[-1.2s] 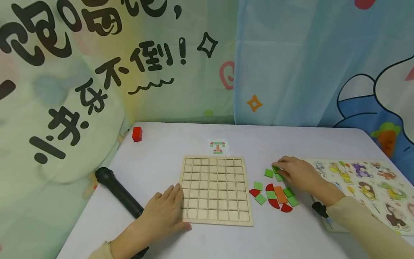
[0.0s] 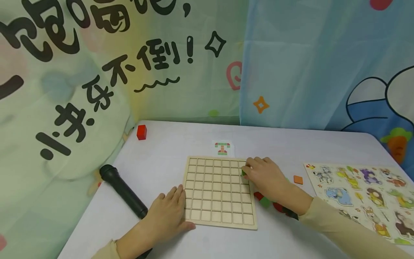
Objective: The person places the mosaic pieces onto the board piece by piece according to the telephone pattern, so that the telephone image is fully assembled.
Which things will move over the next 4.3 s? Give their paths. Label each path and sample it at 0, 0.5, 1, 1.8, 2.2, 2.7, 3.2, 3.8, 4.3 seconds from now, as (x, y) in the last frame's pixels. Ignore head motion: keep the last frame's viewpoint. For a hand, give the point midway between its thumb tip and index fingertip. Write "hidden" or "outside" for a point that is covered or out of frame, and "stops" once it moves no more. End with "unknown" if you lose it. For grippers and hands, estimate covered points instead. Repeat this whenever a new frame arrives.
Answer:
green square tile: (244, 173) (234, 177) stops
red quarter-circle tile: (275, 190) (275, 190) (275, 190) (275, 190) (275, 190) (273, 190) (273, 190) (251, 169) (234, 169)
right hand: (250, 174) (238, 179) (237, 179) (290, 171) (292, 184) (276, 189) (276, 189) (254, 170) (241, 172)

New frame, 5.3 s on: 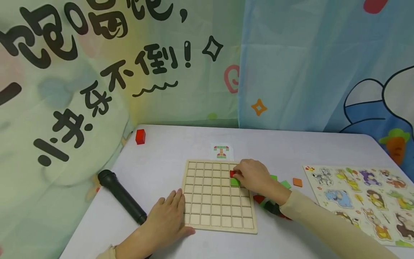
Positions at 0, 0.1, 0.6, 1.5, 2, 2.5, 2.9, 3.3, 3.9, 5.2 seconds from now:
green square tile: (262, 191) (262, 191) (262, 191) (260, 188) (237, 174) (226, 173) stops
right hand: (239, 174) (242, 173) (263, 187) (262, 187) (241, 174) (230, 172) (229, 173) (237, 169) (282, 180) (283, 186)

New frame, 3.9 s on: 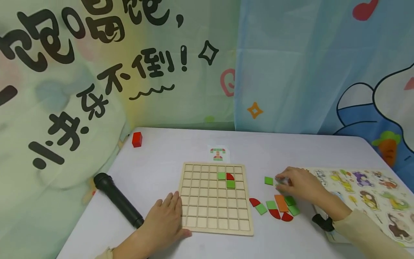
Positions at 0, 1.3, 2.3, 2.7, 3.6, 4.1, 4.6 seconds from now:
green square tile: (281, 184) (280, 187) (214, 172) (213, 173) stops
right hand: (278, 182) (278, 187) (217, 176) (217, 178) (259, 174) (270, 182) (268, 183)

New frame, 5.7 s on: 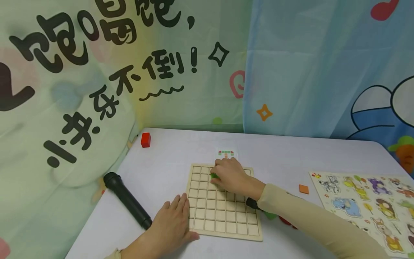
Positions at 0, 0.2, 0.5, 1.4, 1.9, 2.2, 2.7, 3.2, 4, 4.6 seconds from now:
red quarter-circle tile: (298, 225) (298, 225) (298, 225) (298, 225) (298, 225) (298, 225) (288, 224) (285, 222) (244, 193) (209, 174)
right hand: (217, 179) (215, 179) (217, 178) (290, 189) (294, 212) (297, 224) (288, 223) (286, 221) (247, 192) (215, 178)

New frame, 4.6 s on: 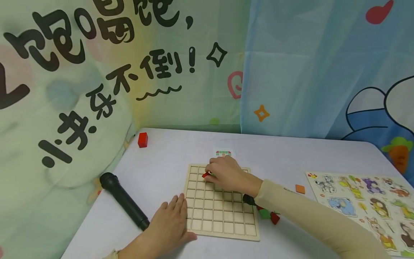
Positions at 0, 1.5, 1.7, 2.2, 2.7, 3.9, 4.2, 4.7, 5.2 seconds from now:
right hand: (212, 178) (206, 177) (205, 177) (206, 178) (205, 179) (269, 186) (290, 203) (297, 205) (292, 202)

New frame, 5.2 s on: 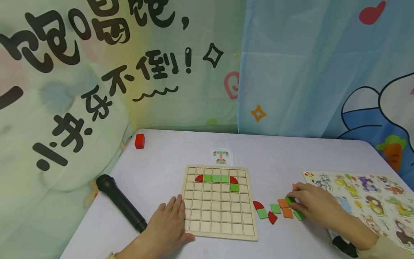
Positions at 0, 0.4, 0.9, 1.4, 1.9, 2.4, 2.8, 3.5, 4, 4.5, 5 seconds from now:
green square tile: (291, 199) (261, 193) (211, 186) (198, 184) stops
orange square tile: (296, 187) (296, 187) (296, 187) (296, 187) (296, 187) (296, 187) (296, 187) (296, 187) (296, 188) (274, 188) (225, 187)
right hand: (289, 201) (262, 194) (215, 188) (204, 188) (204, 188) (206, 189) (213, 184) (286, 189) (295, 189) (274, 189) (230, 188)

